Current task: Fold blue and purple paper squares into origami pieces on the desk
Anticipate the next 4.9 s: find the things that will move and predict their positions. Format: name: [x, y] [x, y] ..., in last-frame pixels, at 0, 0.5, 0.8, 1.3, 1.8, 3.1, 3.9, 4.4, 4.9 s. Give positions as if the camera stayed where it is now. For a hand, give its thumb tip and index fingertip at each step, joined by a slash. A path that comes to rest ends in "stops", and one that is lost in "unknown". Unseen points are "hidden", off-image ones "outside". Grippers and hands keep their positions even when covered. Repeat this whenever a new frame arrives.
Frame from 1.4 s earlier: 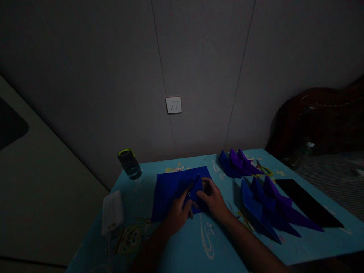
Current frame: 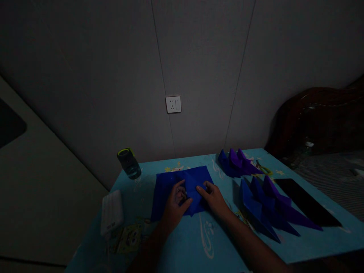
blue origami paper boat: [192, 192] [190, 190] [188, 191] [193, 199] [194, 204] [196, 188] [190, 201] [193, 200] [193, 200]
left hand: [191, 198]/[185, 182] [195, 204]/[185, 179] [191, 196]/[184, 180] [192, 198]/[188, 211] [193, 202]/[193, 198] [185, 192]/[186, 190] [195, 202]/[199, 209] [192, 204]/[198, 211] [196, 206]/[199, 214]
right hand: [197, 187]/[201, 193] [194, 192]/[197, 194] [197, 190]/[194, 185] [194, 192]/[191, 193] [193, 193]/[192, 194] [204, 183]/[203, 183] [195, 196]/[194, 195] [194, 193]/[196, 196] [199, 186]/[197, 195]

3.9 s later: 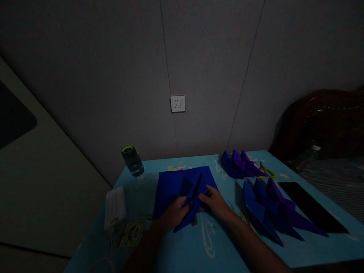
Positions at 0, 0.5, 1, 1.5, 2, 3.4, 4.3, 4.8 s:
blue origami paper boat: [193, 200] [196, 199] [196, 199] [202, 201] [208, 201] [201, 183] [189, 184] [208, 171]
left hand: [197, 201]/[201, 208] [195, 203]/[200, 210] [199, 205]/[201, 213] [203, 215]/[203, 217] [205, 216]/[204, 218] [198, 198]/[201, 206] [192, 198]/[191, 185] [189, 197]/[193, 189]
right hand: [198, 195]/[196, 194] [197, 192]/[199, 195] [202, 186]/[200, 194] [212, 179]/[205, 183] [223, 176]/[216, 181] unknown

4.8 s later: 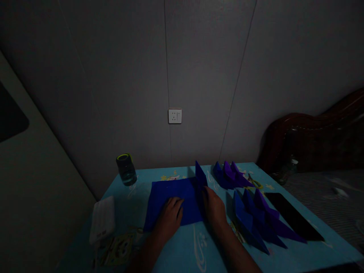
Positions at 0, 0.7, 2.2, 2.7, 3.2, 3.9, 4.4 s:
blue origami paper boat: [201, 180] [215, 178] [212, 180] stops
blue paper sheet: [176, 201] [176, 201] [160, 209] [164, 214] [166, 212] [170, 204] [184, 207]
left hand: [182, 207]/[187, 199] [173, 213]/[175, 205] [149, 197]/[148, 191] [154, 200]/[154, 193] [161, 205]/[161, 199] [163, 203]/[163, 198] [162, 200]/[160, 193]
right hand: [204, 193]/[201, 187] [214, 191]/[218, 183] [172, 242]/[165, 227] [183, 220]/[180, 219] [179, 223]/[175, 210] [183, 214]/[182, 194] [201, 201]/[196, 192]

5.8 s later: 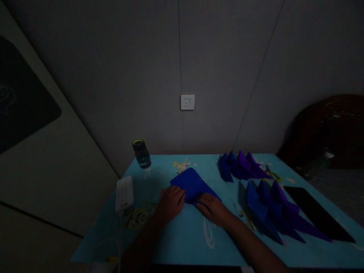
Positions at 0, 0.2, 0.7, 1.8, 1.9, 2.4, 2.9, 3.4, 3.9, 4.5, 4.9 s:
blue paper sheet: [192, 187] [192, 186] [194, 185] [199, 207] [198, 208] [200, 215] stops
left hand: [184, 195]/[187, 192] [185, 197]/[188, 193] [186, 198]/[186, 197] [191, 205]/[197, 202] [190, 204]/[196, 202] [191, 206]/[196, 202] [193, 209]/[199, 206] [197, 236]/[198, 223] [189, 216]/[196, 206] [187, 223]/[189, 215] [182, 219]/[188, 211]
right hand: [197, 206]/[193, 205] [200, 198]/[196, 193] [200, 198]/[199, 199] [208, 186]/[212, 174] [209, 186]/[213, 174] [214, 203]/[208, 199] [206, 232]/[202, 210] [207, 229]/[204, 217] [209, 209]/[207, 211] [217, 219]/[211, 216] [220, 215]/[211, 212]

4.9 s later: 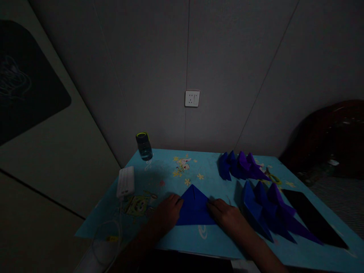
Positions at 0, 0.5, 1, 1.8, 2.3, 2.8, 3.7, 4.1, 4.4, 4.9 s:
blue paper sheet: [194, 207] [193, 184] [195, 172] [196, 169] [198, 177] [196, 172] [196, 169] stops
left hand: [178, 210]/[184, 203] [178, 179]/[182, 175] [181, 173]/[181, 169] [180, 172]/[177, 164] [178, 173]/[178, 170] [178, 172]/[177, 169] [177, 171]/[175, 172] [179, 171]/[174, 165] [179, 172]/[179, 168] [181, 175]/[183, 169]
right hand: [214, 210]/[206, 206] [215, 185]/[209, 180] [214, 172]/[212, 170] [214, 174]/[214, 169] [215, 175]/[216, 175] [212, 176]/[212, 173] [214, 174]/[213, 175] [215, 174]/[218, 169] [214, 174]/[214, 174] [212, 176]/[211, 171]

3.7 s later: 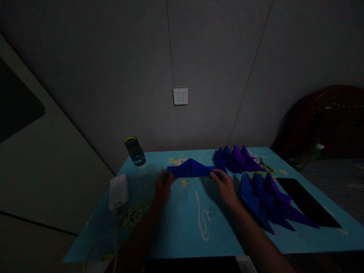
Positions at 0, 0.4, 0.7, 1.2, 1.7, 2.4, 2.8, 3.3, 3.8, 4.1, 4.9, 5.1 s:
blue paper sheet: [191, 169] [190, 167] [190, 167] [189, 169] [191, 166] [194, 168] [189, 173] [188, 180] [193, 183] [192, 185] [194, 179] [192, 176]
left hand: [172, 174]/[170, 174] [174, 173]/[168, 168] [174, 174]/[173, 170] [177, 177]/[178, 171] [188, 184]/[188, 173] [186, 183]/[188, 173] [181, 178]/[181, 172] [178, 179]/[181, 175] [184, 180]/[185, 174] [183, 180]/[186, 176] [190, 188]/[185, 170] [188, 186]/[183, 170]
right hand: [210, 172]/[209, 173] [211, 172]/[213, 167] [209, 172]/[210, 172] [208, 174]/[206, 169] [198, 180]/[195, 174] [201, 176]/[197, 171] [199, 180]/[205, 164] [200, 183]/[196, 177] [203, 177]/[206, 174] [202, 178]/[203, 176] [201, 180]/[197, 176] [197, 183]/[195, 176]

